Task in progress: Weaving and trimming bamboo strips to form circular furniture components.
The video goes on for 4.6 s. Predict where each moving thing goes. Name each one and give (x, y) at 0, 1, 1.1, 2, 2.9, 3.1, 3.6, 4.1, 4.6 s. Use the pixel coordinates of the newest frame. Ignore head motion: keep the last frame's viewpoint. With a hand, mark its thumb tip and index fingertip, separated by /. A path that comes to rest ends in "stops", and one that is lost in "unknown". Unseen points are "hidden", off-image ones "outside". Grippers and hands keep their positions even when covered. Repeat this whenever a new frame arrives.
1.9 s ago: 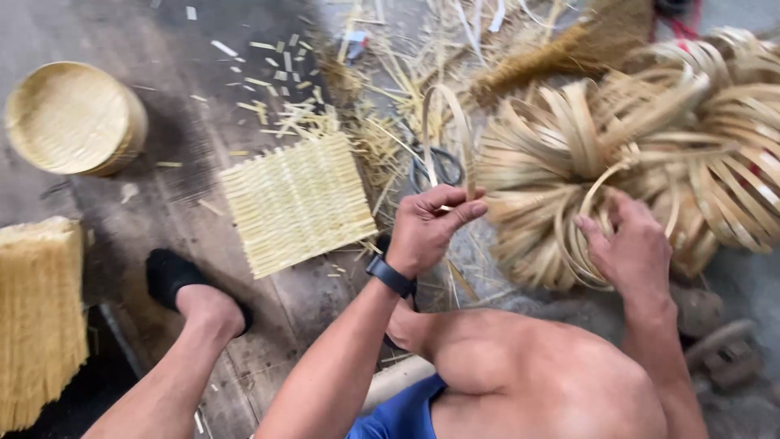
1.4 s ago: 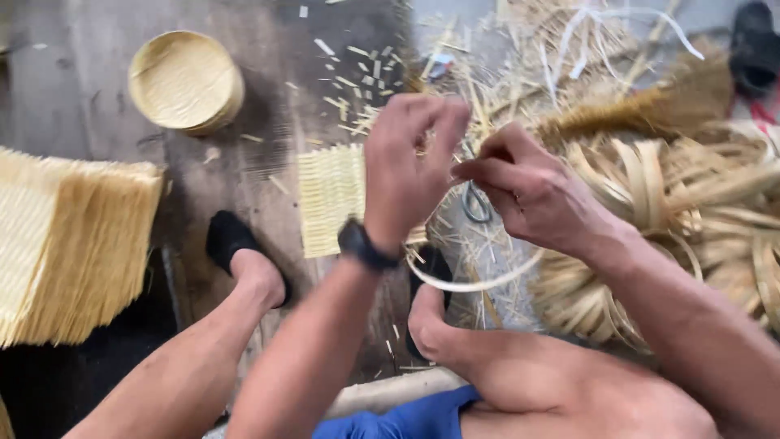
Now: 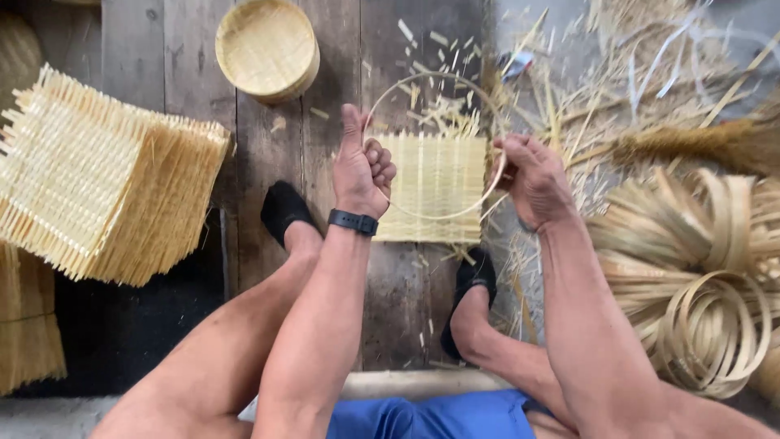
thin bamboo hoop: (433, 145) (423, 198) (423, 199) (427, 203) (429, 187) (429, 189) (428, 192) (421, 200) (413, 201)
left hand: (355, 112)/(376, 127) (371, 195)/(369, 187) (374, 198)/(369, 191) (382, 198)/(374, 195) (421, 145)/(421, 141) (421, 143)/(424, 140) (419, 143)/(420, 143) (410, 153)/(401, 150) (373, 177)/(365, 182)
right hand: (507, 140)/(497, 146) (470, 185)/(473, 181) (469, 186)/(473, 180) (471, 190)/(478, 185) (419, 230)/(415, 241) (417, 233)/(418, 249) (437, 149)/(435, 143) (434, 127)/(424, 128) (380, 149)/(398, 154)

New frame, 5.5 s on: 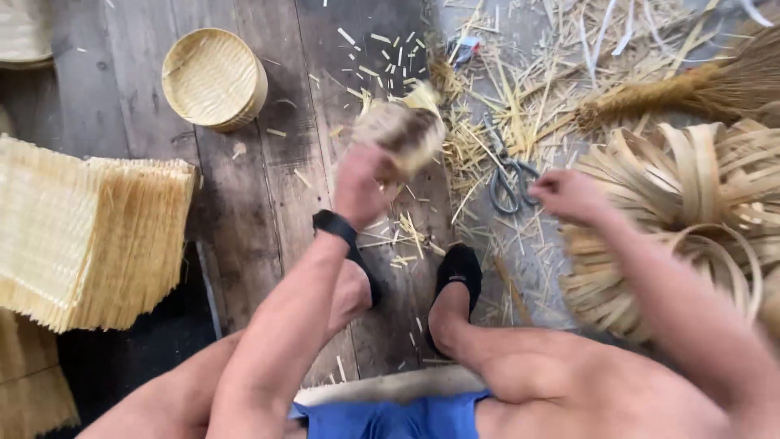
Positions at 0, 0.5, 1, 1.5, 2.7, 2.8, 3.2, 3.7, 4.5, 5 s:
thin bamboo hoop: (400, 137) (400, 182) (402, 189) (401, 192) (405, 184) (405, 182) (406, 180) (405, 186) (402, 189) (399, 189)
woven bamboo mat: (412, 137) (400, 140) (418, 152) (408, 148) (406, 142) (405, 140) (361, 170) (369, 160) (362, 167) (385, 145)
round wooden mold: (397, 137) (406, 173) (404, 183) (403, 190) (409, 177) (410, 175) (411, 173) (409, 180) stops
metal scissors: (507, 168) (500, 183) (498, 213) (463, 207) (474, 180) (473, 175) (470, 177) (471, 177) (464, 181) (465, 183)
left hand: (399, 182)/(390, 168) (424, 212)/(415, 153) (403, 173)/(368, 145) (383, 171)/(365, 169) (420, 213)/(417, 159) (420, 215)/(420, 161) (428, 208)/(410, 155) (414, 216)/(423, 168) (411, 221)/(416, 164) (414, 217)/(412, 164)
right hand: (533, 195)/(535, 194) (500, 215)/(506, 209) (482, 229)/(493, 235) (458, 229)/(484, 228) (492, 188)/(499, 188) (475, 188)/(499, 189) (488, 187)/(497, 187) (471, 190)/(498, 189) (480, 187)/(490, 190) (482, 187)/(492, 192)

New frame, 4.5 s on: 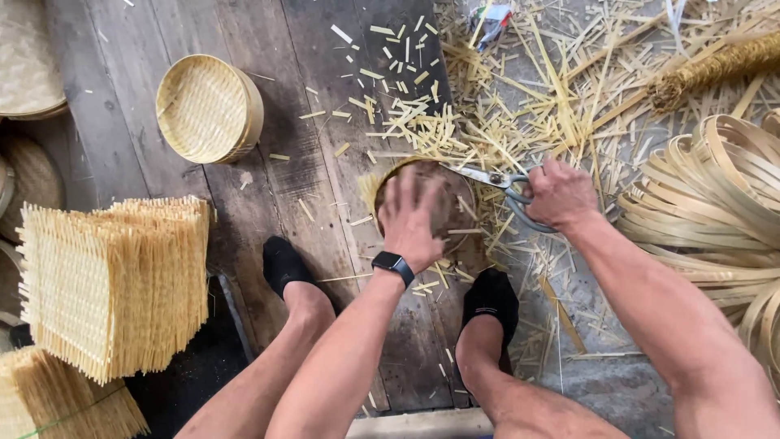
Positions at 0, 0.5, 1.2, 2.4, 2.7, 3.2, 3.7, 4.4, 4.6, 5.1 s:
thin bamboo hoop: (425, 206) (421, 205) (428, 201) (425, 210) (422, 203) (421, 209) (439, 215) (440, 209) stops
woven bamboo mat: (375, 185) (401, 155) (443, 147) hidden hidden hidden hidden hidden hidden hidden
metal scissors: (506, 183) (508, 184) (502, 178) (504, 185) (523, 168) (527, 171) (554, 161) stops
left hand: (439, 241)/(439, 176) (442, 236)/(434, 176) (456, 218)/(420, 168) (447, 242)/(453, 188) (435, 248)/(452, 198) (426, 253)/(453, 207) (455, 164)/(448, 165) (394, 159)/(393, 165) (392, 201)/(391, 202) (406, 233)/(412, 233)
right hand: (531, 183)/(545, 185) (534, 182)/(549, 185) (513, 186)/(541, 174) (515, 188)/(539, 189) (537, 186)/(559, 192) (533, 191)/(555, 201) (483, 201)/(485, 196) (487, 221)/(493, 222) (486, 226)/(488, 229) (485, 235)/(484, 232)

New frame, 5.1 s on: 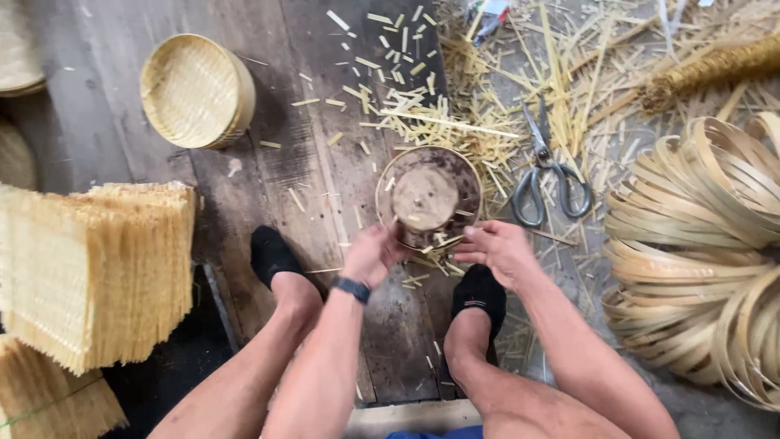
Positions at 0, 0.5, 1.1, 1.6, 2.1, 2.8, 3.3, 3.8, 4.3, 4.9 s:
thin bamboo hoop: (428, 199) (430, 192) (433, 190) (382, 190) (392, 187) (173, 84) (191, 93) (187, 84) stops
woven bamboo mat: hidden hidden hidden (382, 190) (392, 187) (173, 84) (191, 93) (187, 84) stops
round wooden mold: (427, 199) (429, 193) (443, 217) (502, 199) (521, 202) (521, 220) (515, 226) (419, 218) (382, 219) (382, 219)
left hand: (393, 224)/(399, 224) (403, 225)/(388, 214) (434, 193)/(421, 166) (330, 168)/(342, 182) (356, 229)/(356, 200) (208, 148)/(214, 129) (221, 149)/(223, 131) (394, 191)/(408, 198) (232, 144)/(213, 124) (214, 144)/(184, 111)
right hand: (472, 226)/(471, 224) (472, 220)/(472, 226) (419, 226)/(452, 197) (555, 208)/(516, 182) (564, 215)/(542, 182) (569, 226)/(551, 189) (563, 230)/(549, 197) (482, 197)/(456, 179) (467, 233)/(464, 225) (469, 248)/(460, 245)

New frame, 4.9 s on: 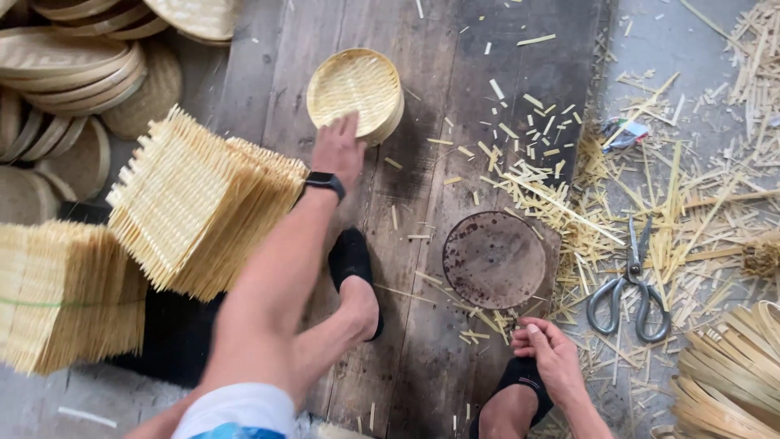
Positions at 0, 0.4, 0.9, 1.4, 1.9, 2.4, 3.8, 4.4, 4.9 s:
woven bamboo mat: (168, 195) (166, 177) (148, 186) (171, 186) (161, 180) (447, 157) (512, 268) (519, 256) (529, 269)
left hand: (361, 145)/(354, 111) (215, 238)/(163, 189) (185, 224)/(175, 211) (202, 255)/(181, 224) (218, 248)/(195, 213) (410, 273)/(423, 257) (483, 313)/(477, 314) (487, 295)/(491, 293) (521, 343)/(512, 342)
right hand: (532, 328)/(521, 322) (532, 318)/(522, 314) (537, 320)/(528, 315) (544, 319)/(533, 315) (546, 317)/(536, 313) (601, 284)/(558, 273) outside outside outside

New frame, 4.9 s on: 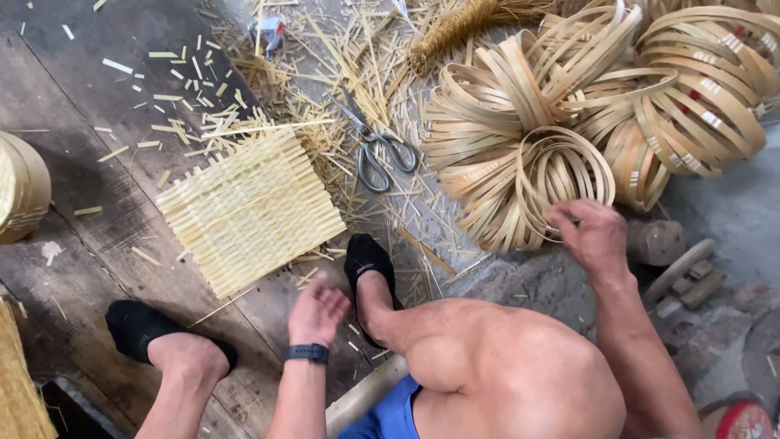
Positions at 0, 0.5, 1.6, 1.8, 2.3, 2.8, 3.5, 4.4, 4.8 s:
woven bamboo mat: (251, 211) (251, 211) (251, 211) (251, 211) (251, 211) (251, 211) (251, 211) (276, 219) (271, 221)
thin bamboo hoop: (563, 185) (412, 256) (237, 228) (239, 232) (262, 225) (265, 228) (268, 229) (279, 226) (280, 234)
left hand: (323, 277)/(325, 281) (349, 232)/(349, 206) (103, 216)/(140, 234) (125, 224)/(151, 239) (212, 247)/(202, 242) (220, 254)/(210, 252) (225, 254)/(216, 251) (237, 195)/(239, 186) (233, 194)/(242, 189)
right hand: (546, 221)/(556, 212) (393, 184)/(386, 154) (262, 135)/(270, 165) (246, 142)/(253, 174) (297, 199)/(298, 188) (303, 200)/(308, 197) (312, 203)/(317, 200) (297, 271)/(302, 284) (287, 243)/(294, 247)

